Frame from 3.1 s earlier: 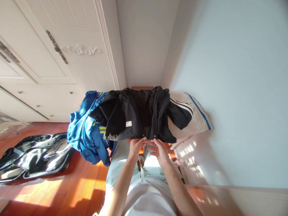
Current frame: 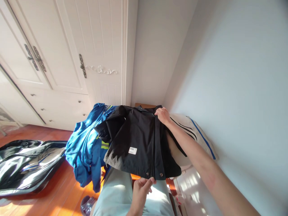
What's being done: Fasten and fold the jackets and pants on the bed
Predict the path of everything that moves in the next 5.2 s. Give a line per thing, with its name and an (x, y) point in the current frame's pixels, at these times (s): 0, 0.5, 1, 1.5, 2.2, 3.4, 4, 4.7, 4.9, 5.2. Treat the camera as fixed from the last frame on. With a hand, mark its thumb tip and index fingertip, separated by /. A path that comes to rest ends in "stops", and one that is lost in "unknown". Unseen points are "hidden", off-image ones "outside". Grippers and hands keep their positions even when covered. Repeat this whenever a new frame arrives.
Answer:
black hooded jacket with white stripes: (144, 141) (143, 146) (143, 148) (142, 149) (140, 152) (138, 154) (142, 154) (142, 146) (142, 141) (148, 136)
left hand: (154, 176)/(156, 185) (149, 189)/(153, 198) unknown
right hand: (156, 112)/(155, 115) (160, 103)/(157, 105) (157, 105)/(155, 108) (153, 113)/(152, 116) (147, 115)/(146, 118) (150, 104)/(148, 108) (153, 107)/(151, 111) (151, 123)/(149, 123) (158, 114)/(155, 113) (186, 135)/(182, 127)

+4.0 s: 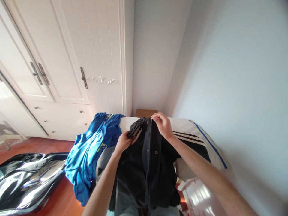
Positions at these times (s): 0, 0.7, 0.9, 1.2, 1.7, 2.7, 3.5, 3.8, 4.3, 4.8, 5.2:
black hooded jacket with white stripes: (146, 168) (145, 158) (145, 153) (150, 149) (156, 161) (157, 164) (152, 175) (147, 176) (139, 182) (146, 176) (147, 174)
left hand: (136, 136)/(133, 134) (131, 135)/(128, 131) (120, 132)/(120, 127) (114, 128)/(112, 120) (131, 127)/(126, 120) (125, 139)/(125, 130) unknown
right hand: (155, 117)/(153, 120) (154, 131)/(151, 131) (160, 122)/(157, 121) (192, 145)/(187, 135) (176, 145)/(169, 135) (196, 139)/(197, 135) (188, 152)/(191, 161) (180, 158)/(179, 154) (163, 165)/(162, 163) (162, 154)/(164, 148) (165, 160)/(160, 150)

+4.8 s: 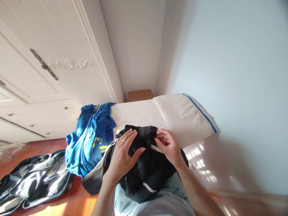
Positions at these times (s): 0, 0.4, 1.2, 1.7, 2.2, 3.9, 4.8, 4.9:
black hooded jacket with white stripes: (142, 163) (142, 161) (138, 160) (137, 164) (142, 162) (142, 164) (139, 171) (139, 176)
left hand: (140, 148)/(138, 135) (132, 144)/(137, 139) (126, 159)/(133, 153) (129, 172)/(135, 168) (106, 171)/(115, 153) (117, 142)/(119, 146) (117, 164)/(116, 151) (120, 164)/(118, 154)
right hand: (156, 139)/(157, 132) (159, 144)/(154, 135) (157, 143)/(160, 150) (154, 152)/(152, 153) (166, 141)/(163, 135) (173, 134)/(164, 138) (166, 151)/(164, 147) (165, 157)/(164, 151)

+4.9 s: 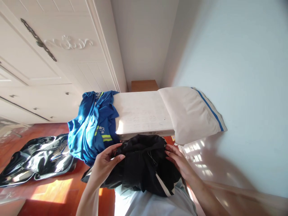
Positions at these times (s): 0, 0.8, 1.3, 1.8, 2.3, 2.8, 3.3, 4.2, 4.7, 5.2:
black hooded jacket with white stripes: (140, 167) (141, 163) (142, 167) (140, 169) (136, 172) (140, 159) (144, 182) (140, 167) (142, 174) (138, 175)
left hand: (123, 155)/(121, 144) (122, 158)/(116, 154) (119, 156)/(127, 150) (115, 154)/(121, 150) (119, 169)/(123, 161) (104, 175)/(105, 162) (108, 189)/(108, 181) (112, 190)/(109, 184) unknown
right hand: (167, 151)/(166, 145) (170, 148)/(164, 148) (168, 156)/(167, 146) (162, 171)/(157, 150) (156, 154)/(149, 148) (190, 132)/(190, 121) (190, 152)/(178, 149) (176, 143)/(176, 143) (184, 148)/(176, 153) (167, 150)/(166, 157)

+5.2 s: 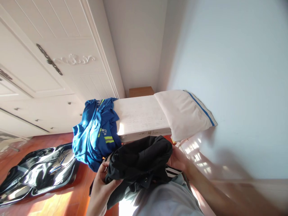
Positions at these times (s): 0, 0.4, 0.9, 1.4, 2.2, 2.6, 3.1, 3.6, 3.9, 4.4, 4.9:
black hooded jacket with white stripes: (139, 165) (138, 168) (151, 145) (148, 134) (146, 121) (146, 137) (146, 144) (157, 152) (159, 146) (155, 155) (157, 156)
left hand: (121, 174)/(112, 167) (118, 171)/(108, 151) unknown
right hand: (164, 143)/(163, 150) (161, 155)/(158, 154) (186, 145)/(189, 142) (186, 117)/(188, 116) (190, 95)/(189, 98) (180, 116)/(179, 116) (173, 116)/(178, 117) (179, 120)/(186, 122) (177, 118)/(184, 119) (179, 123)/(179, 122) (160, 144)/(151, 137)

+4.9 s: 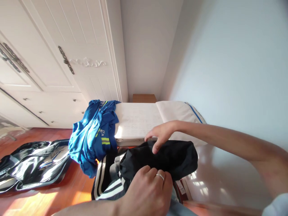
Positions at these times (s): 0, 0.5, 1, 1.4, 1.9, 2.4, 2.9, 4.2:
black hooded jacket with white stripes: (151, 165) (136, 149) (138, 148) (141, 148) (140, 149) (137, 142) (139, 142) (141, 144)
left hand: (164, 184)/(166, 185) (148, 158)/(152, 152) (135, 127)/(138, 130) (138, 132)/(137, 119) (123, 127)/(120, 128) (117, 110)/(118, 108) (121, 116)/(123, 111) (125, 116)/(123, 113)
right hand: (155, 153)/(147, 145) (147, 137)/(142, 143) (155, 145)/(146, 119) (169, 122)/(165, 124) (168, 125)/(173, 122) (170, 106)/(168, 104) (168, 108)/(167, 108) (163, 123)/(166, 112)

